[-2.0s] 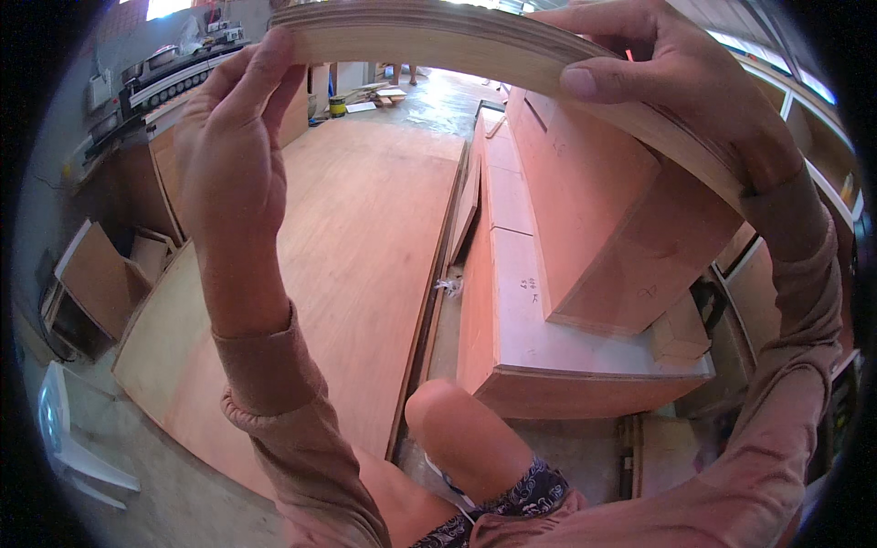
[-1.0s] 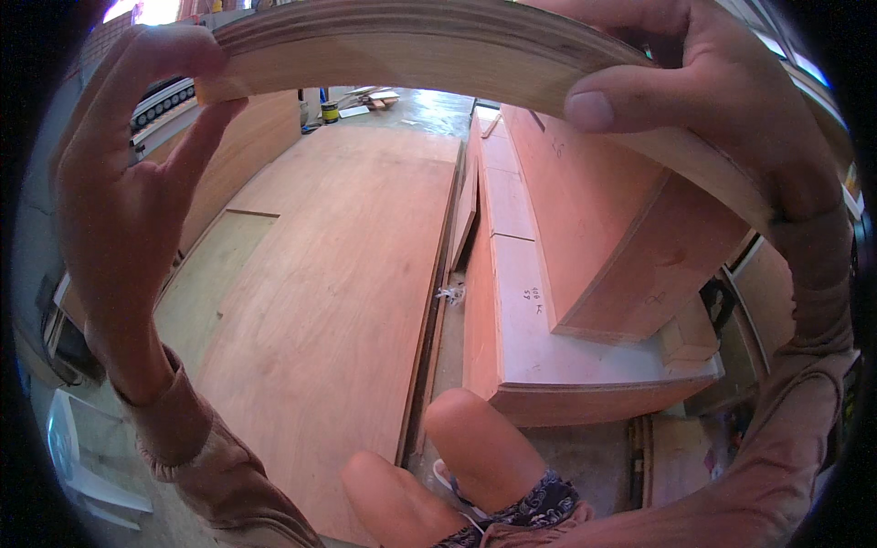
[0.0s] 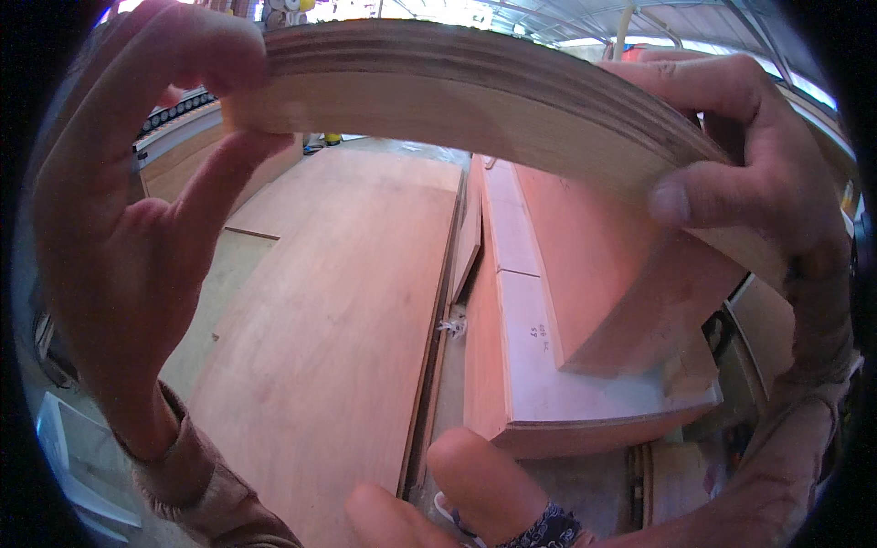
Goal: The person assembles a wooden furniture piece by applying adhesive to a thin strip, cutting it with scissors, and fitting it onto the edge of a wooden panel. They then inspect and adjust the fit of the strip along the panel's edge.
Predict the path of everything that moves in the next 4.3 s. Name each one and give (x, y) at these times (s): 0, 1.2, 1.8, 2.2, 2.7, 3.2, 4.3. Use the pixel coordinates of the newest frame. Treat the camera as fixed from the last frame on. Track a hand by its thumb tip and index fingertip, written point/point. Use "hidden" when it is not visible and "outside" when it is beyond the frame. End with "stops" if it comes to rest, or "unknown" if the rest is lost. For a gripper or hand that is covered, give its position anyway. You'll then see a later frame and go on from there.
left hand: (210, 139)/(211, 56) (208, 112)/(288, 12) (305, 110)/(300, 13) (312, 108)/(310, 16) (316, 124)/(319, 45) (268, 318)/(322, 305) (177, 328)/(227, 361)
right hand: (657, 206)/(604, 87) (646, 218)/(597, 94) (533, 170)/(359, 71) (505, 167)/(312, 67) (527, 159)/(377, 53) (471, 282)/(307, 120) (320, 215)/(341, 174)

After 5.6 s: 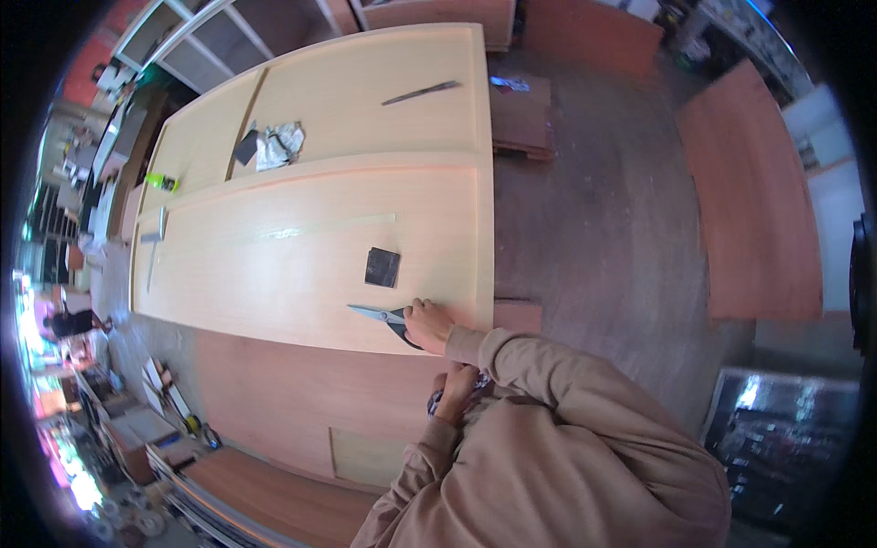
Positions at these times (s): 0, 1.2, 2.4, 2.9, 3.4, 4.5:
black-handled scissors: (392, 319) (443, 374) (484, 319) (484, 320) (483, 322) (507, 346)
left hand: (478, 357)/(477, 345) (464, 343)/(490, 337) (482, 339)/(492, 332) (482, 342)/(492, 332) (485, 345)/(493, 332) (480, 337)/(492, 335)
right hand: (411, 332)/(415, 318) (427, 368)/(435, 375) (469, 322)/(491, 325) (476, 324)/(491, 329) (472, 326)/(488, 333) (502, 343)/(487, 337)

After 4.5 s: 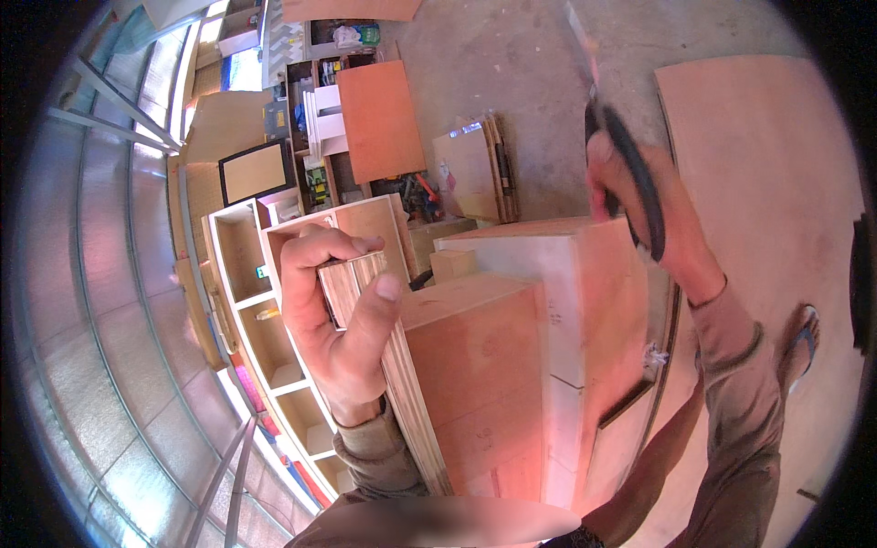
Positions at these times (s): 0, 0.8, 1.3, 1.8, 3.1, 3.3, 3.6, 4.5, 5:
black-handled scissors: (606, 130) (749, 469) (413, 544) (213, 445) (377, 376) stops
dark folded sandpaper square: hidden (371, 418) (390, 402) (415, 425) (305, 477) (307, 501) (511, 340) (368, 312) (365, 336)
left hand: (392, 280)/(356, 252) (439, 210)/(419, 218) (413, 382)/(390, 375) (437, 410)/(426, 402) (334, 503)/(329, 500) (235, 500)/(236, 485) (364, 191)/(372, 184) (387, 327)/(383, 249) (385, 329)/(382, 252)
right hand: (574, 152)/(595, 197) (733, 473)/(731, 498) outside (255, 480)/(210, 448) outside/(240, 429) (345, 517)/(288, 363) (523, 357)/(536, 240) (427, 324)/(367, 203) (423, 342)/(370, 223)

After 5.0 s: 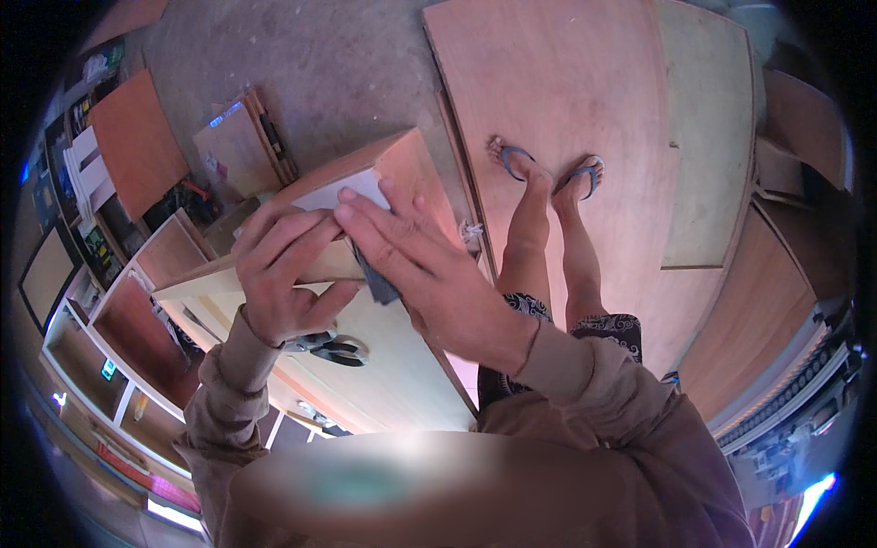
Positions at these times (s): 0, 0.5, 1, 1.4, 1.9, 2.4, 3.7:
dark folded sandpaper square: (375, 274) (395, 226) (370, 251) (376, 252) (561, 188) hidden (144, 12)
left hand: (362, 273)/(342, 216) (358, 273)/(339, 212) (358, 275)/(339, 215) (355, 274)/(336, 214) (384, 265)/(375, 216) (423, 160)/(413, 142) (202, 142)/(233, 138)
right hand: (385, 269)/(341, 195) (404, 248)/(375, 173) (387, 266)/(344, 199) (380, 270)/(337, 208) (565, 205)/(552, 158) (637, 3)/outside (149, 17)/(141, 29)

